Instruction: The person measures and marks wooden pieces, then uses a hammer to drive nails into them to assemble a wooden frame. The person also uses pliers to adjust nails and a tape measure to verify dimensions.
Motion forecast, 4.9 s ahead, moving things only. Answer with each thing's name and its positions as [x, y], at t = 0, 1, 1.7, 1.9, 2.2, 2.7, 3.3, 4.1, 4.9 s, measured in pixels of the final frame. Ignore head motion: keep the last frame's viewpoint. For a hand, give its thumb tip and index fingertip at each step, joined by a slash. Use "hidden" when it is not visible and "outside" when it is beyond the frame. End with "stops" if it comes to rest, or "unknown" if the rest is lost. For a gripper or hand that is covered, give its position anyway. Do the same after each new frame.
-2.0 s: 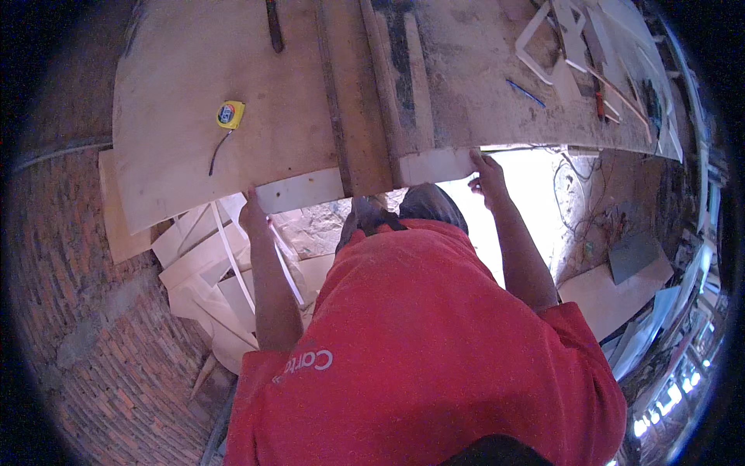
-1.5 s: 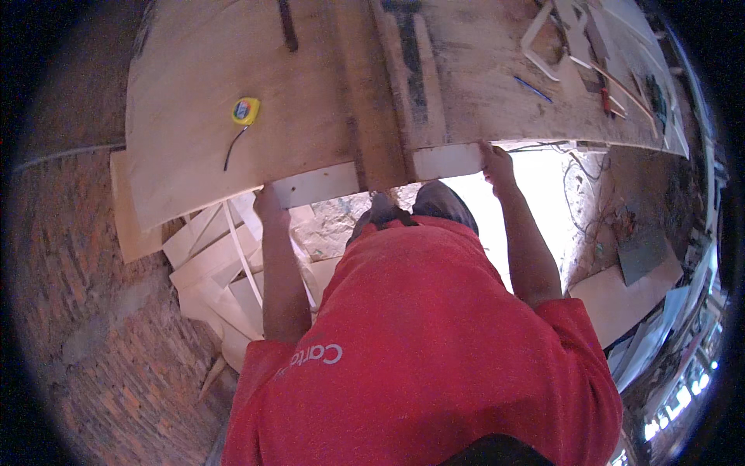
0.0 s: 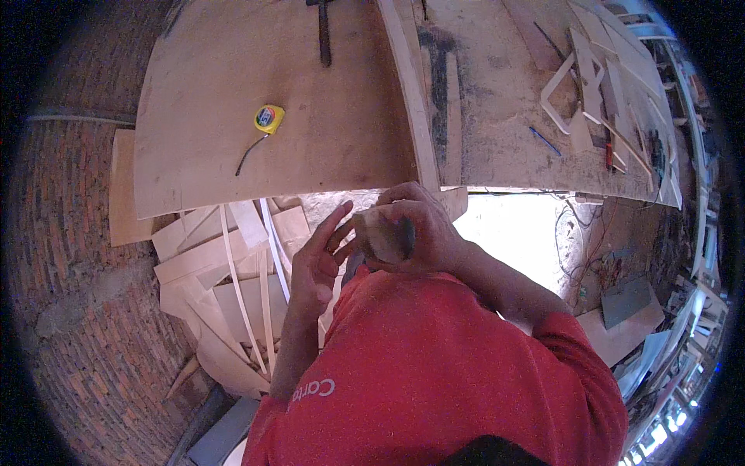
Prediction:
T-shaped wooden saw fence: [421, 146] [382, 139] [402, 136] [391, 138] [394, 142] [385, 136] [386, 135] [386, 120] [376, 89]
hammer: [324, 28] [324, 28] [350, 21] [359, 19] [447, 79] [420, 131] [414, 120] [412, 104] outside
left hand: [334, 256]/[336, 205] [295, 240]/[298, 234] [404, 233]/[389, 226] [395, 230]/[389, 226] [388, 234]/[381, 227] [384, 233]/[376, 225] [383, 226]/[374, 217] [405, 237]/[395, 251] [411, 130]/[384, 112]
right hand: [376, 260]/[388, 209] [444, 112]/[445, 105] [312, 32]/[312, 28] [372, 28]/[354, 20] [457, 112]/[457, 94] [442, 140]/[429, 124] [437, 127]/[424, 111] [434, 125]/[427, 110] [390, 1]/outside

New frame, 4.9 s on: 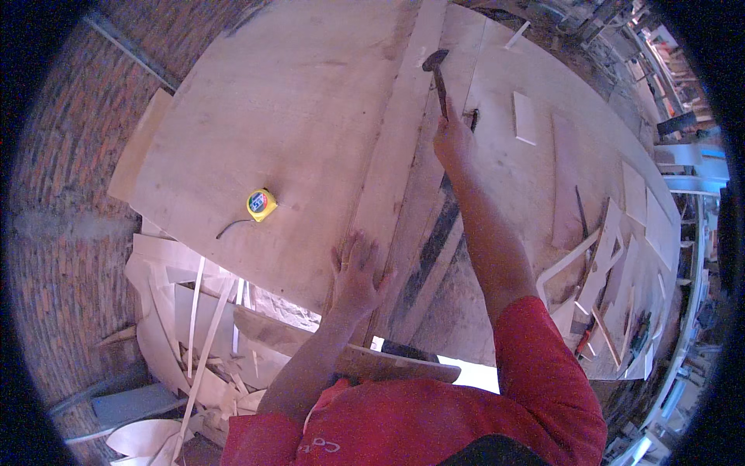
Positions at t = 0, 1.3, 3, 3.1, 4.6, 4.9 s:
T-shaped wooden saw fence: [378, 216] [380, 213] [388, 294] [395, 317] [385, 347] [370, 320]
hammer: [440, 84] [443, 77] [332, 132] stops
red-handled pliers: [585, 338] [585, 338] [585, 338] [585, 338] [479, 365] [475, 351]
left hand: [392, 272]/[375, 243] [394, 276]/[379, 247] [300, 406]/[282, 379] [328, 415]/[311, 392] [352, 430]/[340, 401] [287, 402]/[259, 361]
right hand: [440, 119]/[447, 94] [444, 119]/[448, 97] [534, 348]/[540, 345] [545, 346]/[552, 343] [480, 388]/[476, 360] [482, 378]/[470, 348]

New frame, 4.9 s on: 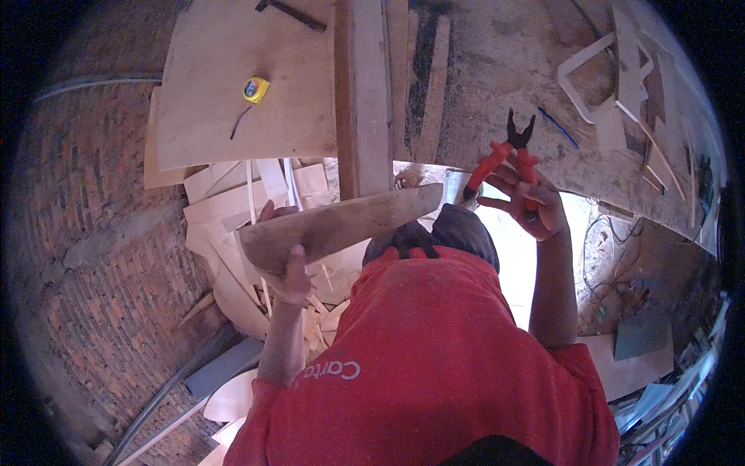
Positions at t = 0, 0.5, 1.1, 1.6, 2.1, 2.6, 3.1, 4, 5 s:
T-shaped wooden saw fence: [365, 128] [354, 120] [417, 124] [416, 119] [444, 124] [439, 123] [430, 123] [425, 109] [409, 111]
red-handled pliers: [512, 155] [496, 163] [553, 159] [570, 171] [460, 130] [453, 124] [457, 124] [448, 120] [430, 116]
left hand: [299, 244]/[264, 206] [259, 227]/[252, 217] [484, 247]/[483, 196] [500, 232]/[508, 189] [343, 185]/[328, 183] [333, 213]/[334, 207] [328, 222]/[328, 213] [329, 223]/[330, 214] [321, 193]/[312, 183]
right hand: [527, 179]/[503, 149] [496, 182]/[488, 164] [567, 180]/[539, 157] [571, 194]/[558, 170] [456, 147]/[460, 129] [455, 140]/[469, 120] [457, 146]/[479, 121] [443, 151]/[471, 127] [433, 151]/[450, 123]

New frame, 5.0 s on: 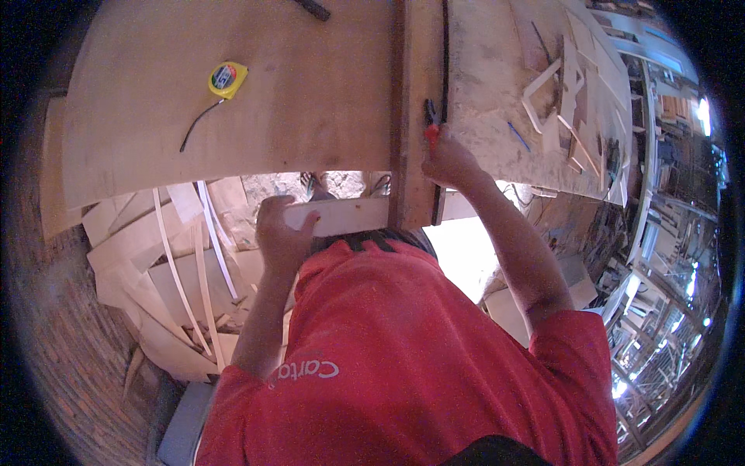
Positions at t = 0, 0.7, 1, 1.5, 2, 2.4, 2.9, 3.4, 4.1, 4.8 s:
T-shaped wooden saw fence: [417, 122] [419, 97] [424, 92] [420, 116] [420, 116] [420, 116] [420, 116] [420, 116] [419, 102] [360, 89]
red-handled pliers: [432, 128] [428, 125] [452, 125] [439, 151] [461, 176] [510, 170] [541, 122] [546, 129] stops
left hand: [314, 213]/[299, 202] [430, 202]/[433, 175] [435, 200]/[436, 176] [389, 156]/[387, 149] [419, 161]/[412, 159] [370, 191]/[367, 192] [391, 217]/[364, 202] [290, 196]/[252, 202] [295, 203]/[297, 198] [242, 189]/[233, 185]
right hand: [428, 160]/[440, 133] [427, 160]/[429, 135] [466, 151]/[448, 127] [461, 190]/[437, 153] [458, 210]/[436, 176] [494, 189]/[478, 162] [530, 127]/[533, 112] [503, 177]/[495, 178] [504, 203]/[502, 205] [443, 191]/[445, 194]

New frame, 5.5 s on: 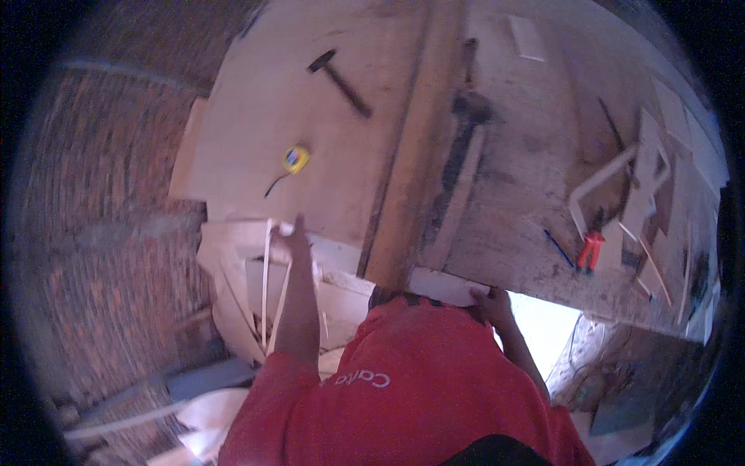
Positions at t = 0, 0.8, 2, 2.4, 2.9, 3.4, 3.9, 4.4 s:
yellow tape measure: [296, 160] [343, 193] [493, 169] [508, 84] [506, 85] [508, 87] [500, 86] [499, 86]
left hand: [292, 219]/[280, 219] [348, 201]/[344, 160] [346, 198]/[337, 188] [313, 244]/[313, 251] [315, 243]/[321, 242] stops
right hand: [472, 293]/[479, 292] [442, 260]/[455, 241] [489, 174]/[489, 171] [497, 83]/[504, 85] [493, 85]/[501, 85] stops

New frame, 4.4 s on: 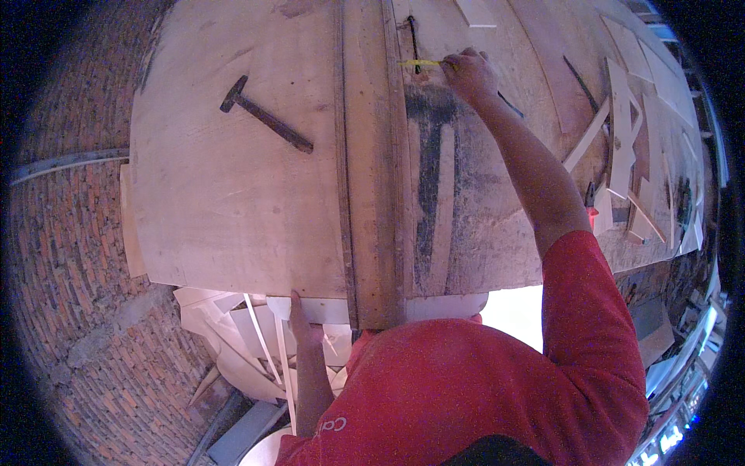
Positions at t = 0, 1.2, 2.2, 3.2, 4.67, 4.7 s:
T-shaped wooden saw fence: [371, 198] [372, 198] [379, 202] [385, 198] [355, 160] [357, 159]
yellow tape measure: [455, 66] [457, 66] [458, 66] hidden [247, 257] [247, 257]
left hand: [293, 294]/[300, 285] [293, 294]/[297, 289] [303, 296]/[301, 290] [301, 292]/[304, 288] [353, 266]/[329, 255] [354, 266]/[330, 254]
right hand: [444, 64]/[449, 63] [444, 64]/[446, 62] [447, 66]/[449, 62] [434, 77]/[441, 66] [614, 181]/[626, 177] [615, 180]/[628, 177]

